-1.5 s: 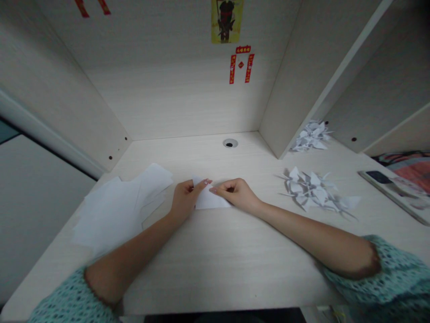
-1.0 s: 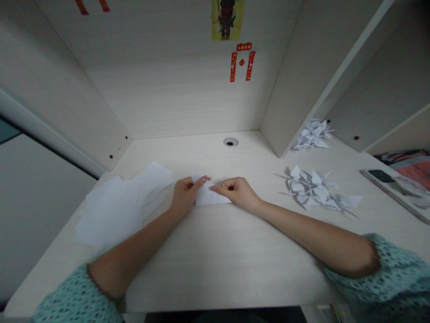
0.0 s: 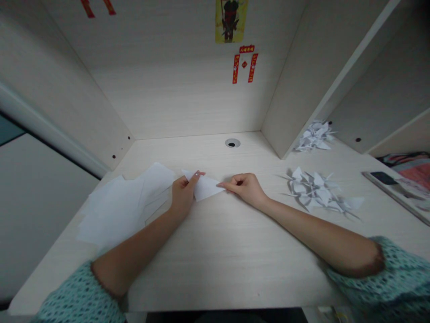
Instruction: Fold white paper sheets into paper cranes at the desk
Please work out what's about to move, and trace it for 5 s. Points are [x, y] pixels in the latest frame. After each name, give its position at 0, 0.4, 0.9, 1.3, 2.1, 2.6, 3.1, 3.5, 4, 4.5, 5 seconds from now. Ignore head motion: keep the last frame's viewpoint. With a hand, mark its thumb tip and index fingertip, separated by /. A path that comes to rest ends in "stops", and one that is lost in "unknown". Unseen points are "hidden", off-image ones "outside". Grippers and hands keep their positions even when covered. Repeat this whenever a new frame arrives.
white origami paper sheet: [204, 186] [209, 186] [211, 189] [211, 191] [211, 192] [212, 193] [212, 190] [212, 188] [215, 187] [219, 182] [217, 181]
left hand: [201, 172]/[204, 175] [202, 174]/[206, 178] [207, 177]/[208, 183] [216, 185]/[215, 188] [214, 184]/[214, 186] [210, 180]/[215, 184] [208, 177]/[210, 179] [200, 172]/[205, 180] [200, 172]/[204, 173] [197, 172]/[204, 173] [194, 170]/[201, 172]
right hand: [220, 185]/[232, 193] [228, 172]/[237, 185] [225, 179]/[223, 180] [218, 188]/[219, 192] [218, 189]/[219, 193] [218, 188]/[219, 192] [218, 187]/[221, 193] [219, 186]/[221, 192] [222, 181]/[221, 183] [234, 167]/[229, 174] [247, 160]/[227, 168]

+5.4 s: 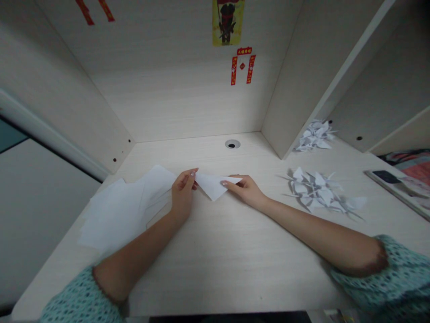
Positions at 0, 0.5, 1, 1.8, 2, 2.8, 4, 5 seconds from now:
white origami paper sheet: [215, 186] [224, 187] [226, 186] [221, 178] [222, 179] [223, 177] [214, 180] [214, 177]
left hand: [195, 173]/[198, 170] [223, 200]/[219, 177] [224, 199]/[222, 177] [217, 190]/[218, 175] [219, 192]/[218, 174] [215, 186]/[215, 172] [206, 179]/[206, 183] [204, 178]/[207, 177]
right hand: [223, 184]/[219, 185] [228, 177]/[226, 184] [230, 172]/[228, 185] [230, 172]/[227, 186] [231, 170]/[231, 187] [231, 170]/[229, 186] [226, 179]/[223, 180] [224, 184]/[224, 183]

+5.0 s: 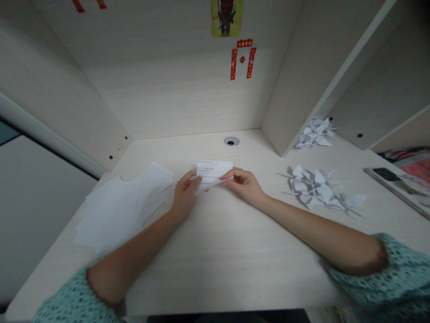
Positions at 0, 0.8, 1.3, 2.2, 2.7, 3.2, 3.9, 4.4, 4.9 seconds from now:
white origami paper sheet: [213, 175] [213, 177] [213, 177] [216, 180] [217, 186] [215, 185] [214, 183] [220, 167] [222, 168]
left hand: [203, 176]/[205, 175] [213, 183]/[199, 165] [212, 182]/[207, 179] [213, 183]/[211, 175] [215, 185]/[214, 177] [213, 184]/[211, 175] [213, 180]/[212, 172] [217, 166]/[213, 159] [216, 168]/[214, 161]
right hand: [223, 182]/[223, 181] [222, 182]/[221, 183] [223, 180]/[231, 167] [226, 175]/[228, 165] [223, 178]/[222, 169] [225, 178]/[223, 170] [224, 173]/[222, 167] [225, 160]/[225, 168] [220, 171]/[224, 180]

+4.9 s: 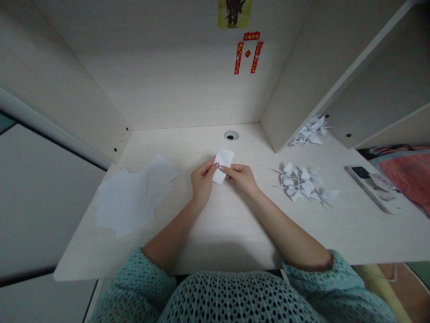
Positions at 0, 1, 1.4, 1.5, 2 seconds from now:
left hand: [217, 165]/[215, 157] [214, 166]/[214, 160] [216, 168]/[218, 163] [216, 168]/[218, 164] [220, 169]/[221, 173]

